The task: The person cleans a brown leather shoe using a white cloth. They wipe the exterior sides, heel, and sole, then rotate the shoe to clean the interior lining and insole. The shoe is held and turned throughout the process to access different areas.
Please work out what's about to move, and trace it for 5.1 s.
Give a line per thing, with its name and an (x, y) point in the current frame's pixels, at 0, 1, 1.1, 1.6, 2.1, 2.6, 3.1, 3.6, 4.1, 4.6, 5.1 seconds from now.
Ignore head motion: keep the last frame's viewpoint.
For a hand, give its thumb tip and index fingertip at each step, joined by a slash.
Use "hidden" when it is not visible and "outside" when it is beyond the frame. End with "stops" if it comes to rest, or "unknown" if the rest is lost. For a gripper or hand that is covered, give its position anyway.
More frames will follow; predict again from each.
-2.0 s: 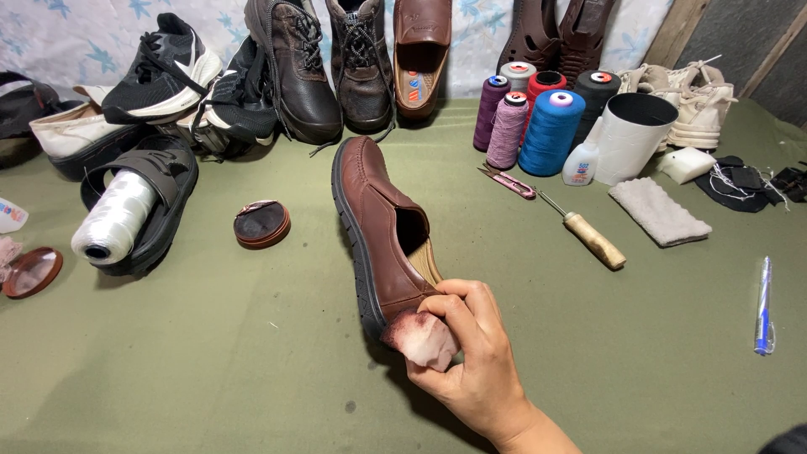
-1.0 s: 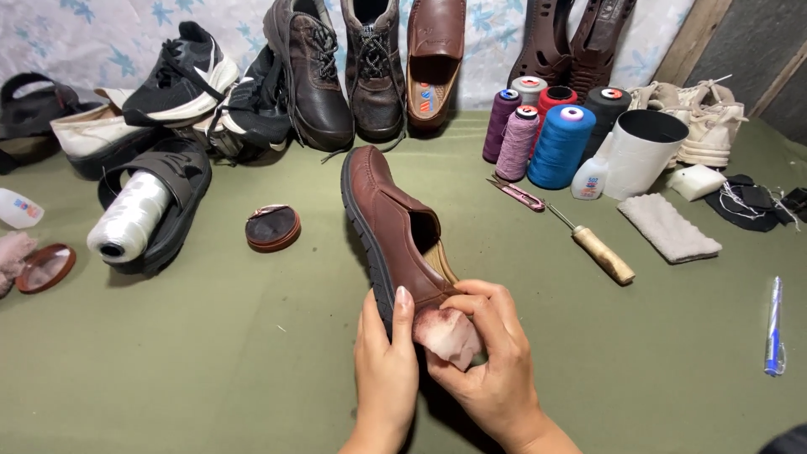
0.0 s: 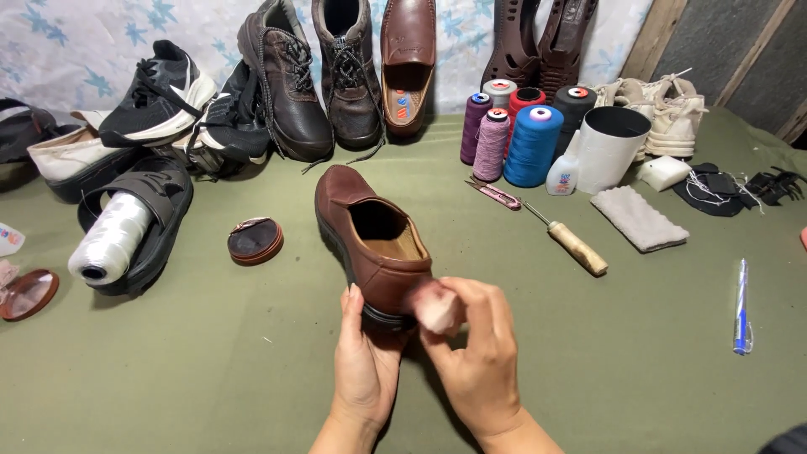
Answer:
brown leather loafer: (373, 243) (383, 242) (383, 241) (377, 242) (377, 242) (385, 240) (383, 240) (383, 240) (389, 238) (415, 231) (408, 225)
stained white sponge pad: (432, 306) (455, 303) (459, 298) (430, 310) (456, 288) (462, 300) (472, 287) (453, 304) (449, 304) (463, 302) (453, 288)
left hand: (352, 291)/(371, 279) (371, 284)/(379, 269) (371, 283)/(379, 268) (343, 284)/(391, 265) (352, 286)/(376, 272) (370, 285)/(382, 273) (369, 286)/(380, 275) (368, 286)/(380, 273) (378, 285)/(385, 268) (396, 270)/(386, 242) (394, 258)/(379, 232)
right hand: (423, 317)/(439, 290) (437, 313)/(463, 287) (448, 308)/(474, 288) (434, 321)/(454, 289) (437, 309)/(459, 278) (453, 305)/(459, 285) (467, 293)/(482, 271) (437, 313)/(457, 293) (427, 317)/(458, 289) (436, 312)/(465, 275) (426, 299)/(454, 263)

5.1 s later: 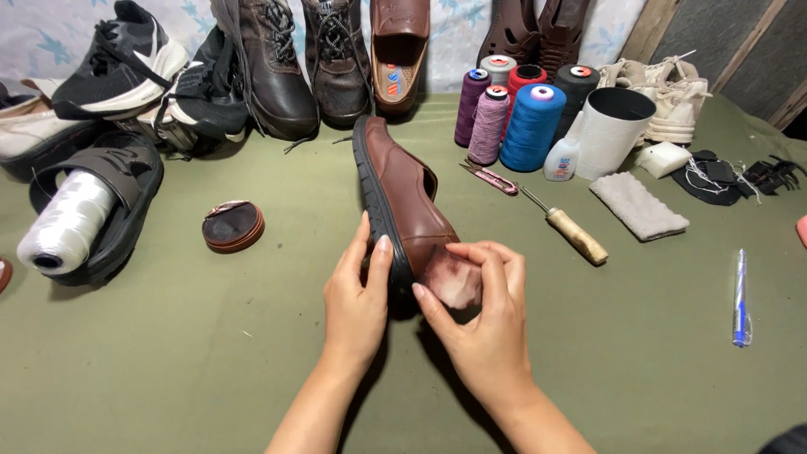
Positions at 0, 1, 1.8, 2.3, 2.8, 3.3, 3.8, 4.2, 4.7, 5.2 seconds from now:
stained white sponge pad: (450, 279) (446, 268) (417, 296) (403, 241) (401, 273) (382, 196) (398, 283) (374, 174) (387, 273) (401, 312)
left hand: (386, 245)/(369, 217) (383, 266)/(359, 227) (368, 262)/(364, 225) (368, 260)/(362, 223) stops
right hand: (420, 290)/(451, 251) (428, 279)/(449, 246) (393, 305)/(415, 268) (379, 248)/(406, 224) (378, 277)/(397, 248) (368, 218)/(387, 189) (380, 284)/(394, 264) (364, 186)/(386, 173) (369, 273)/(386, 259) (388, 295)/(399, 296)

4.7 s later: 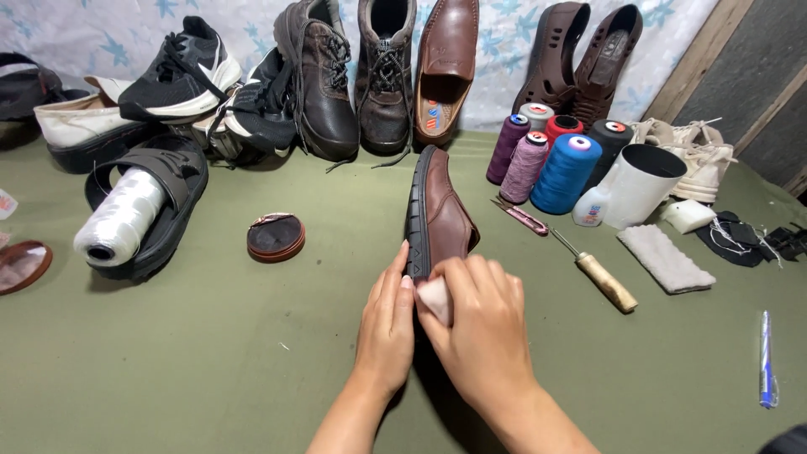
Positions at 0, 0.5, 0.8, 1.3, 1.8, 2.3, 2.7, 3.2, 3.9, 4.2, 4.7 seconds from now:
brown leather loafer: (440, 231) (445, 237) (444, 240) (445, 238) (431, 237) (421, 238) (417, 232) (417, 237) stops
stained white sponge pad: (435, 298) (449, 338) (478, 317) (488, 307) (459, 319) (427, 336) (447, 315) (469, 295) (474, 295) (474, 296) (483, 289)
left hand: (403, 284)/(406, 246) (408, 282)/(409, 248) (417, 284)/(406, 253) (434, 294)/(403, 252) (389, 271)/(418, 274) (366, 263)/(405, 253) (378, 262)/(426, 248) (377, 265)/(427, 256) (382, 266)/(433, 258) stops
right hand: (417, 296)/(435, 284) (437, 320)/(449, 321) (459, 309)/(479, 295) (475, 295)/(485, 294) (447, 328)/(457, 281) (414, 358)/(424, 301) (439, 325)/(446, 287) (450, 297)/(471, 269) (448, 298)/(471, 272) (450, 296)/(472, 272) (454, 291)/(478, 268)

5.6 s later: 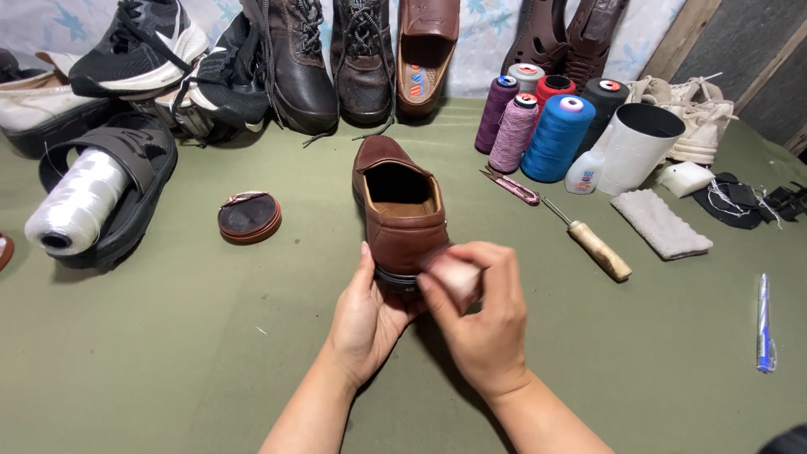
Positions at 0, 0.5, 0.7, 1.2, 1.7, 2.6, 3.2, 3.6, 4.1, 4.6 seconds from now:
brown leather loafer: (401, 212) (402, 213) (401, 213) (402, 212) (403, 211) (406, 201) (425, 192) (441, 192) (440, 208) (416, 212)
stained white sponge pad: (451, 277) (455, 274) (466, 266) (457, 276) (466, 267) (486, 268) (489, 276) (494, 273) (436, 279) (416, 180)
left hand: (366, 245)/(420, 233) (367, 245)/(420, 234) (366, 246)/(422, 235) (368, 244)/(422, 233) (369, 241)/(428, 232) (395, 245)/(376, 203) (415, 260)/(385, 206) (429, 270)/(398, 211) (410, 265)/(399, 216) (395, 266)/(387, 225)
right hand: (431, 273)/(459, 251) (429, 274)/(466, 247) (436, 267)/(468, 246) (432, 271)/(459, 251) (443, 263)/(467, 240) (475, 254)/(483, 243) (461, 260)/(475, 252) (473, 249)/(485, 241) (420, 276)/(441, 229) (394, 186)/(412, 155)

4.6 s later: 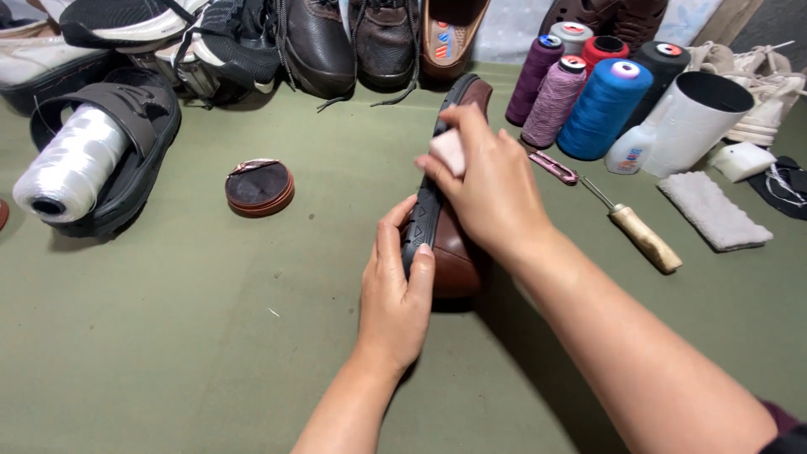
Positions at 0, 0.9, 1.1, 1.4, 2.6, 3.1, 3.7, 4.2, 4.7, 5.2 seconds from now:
brown leather loafer: (448, 189) (455, 190) (456, 191) (461, 186) (462, 187) (464, 184) (471, 188) (467, 196) (467, 194) (470, 190)
stained white sponge pad: (448, 153) (441, 134) (440, 159) (488, 180) (491, 189) (464, 213) (466, 214) (467, 202) (474, 200) (440, 221)
left hand: (422, 250)/(413, 203) (421, 246)/(416, 192) (420, 243)/(416, 193) (419, 241)/(417, 196) (446, 254)/(412, 209) (398, 227)/(404, 195) (387, 223)/(402, 201) (394, 226)/(410, 201) stops
right hand: (421, 158)/(444, 123) (446, 148)/(451, 116) (451, 174)/(447, 146) (472, 200)/(491, 156) (487, 214)/(496, 172) (464, 230)/(478, 189) (466, 231)/(483, 189) (464, 226)/(473, 176) (470, 215)/(474, 171) (433, 230)/(438, 188)

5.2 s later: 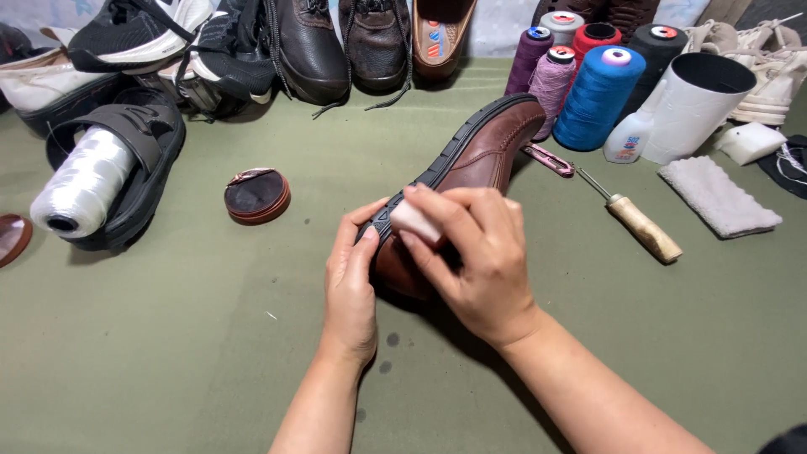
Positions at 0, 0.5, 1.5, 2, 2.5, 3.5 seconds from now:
stained white sponge pad: (417, 222) (442, 151) (448, 153) (416, 209) (481, 127) (410, 203)
right hand: (411, 231)/(414, 189) (427, 158)/(443, 140) (458, 158)/(454, 130) (394, 224)/(406, 180) (453, 152)/(474, 113) (399, 225)/(405, 185)

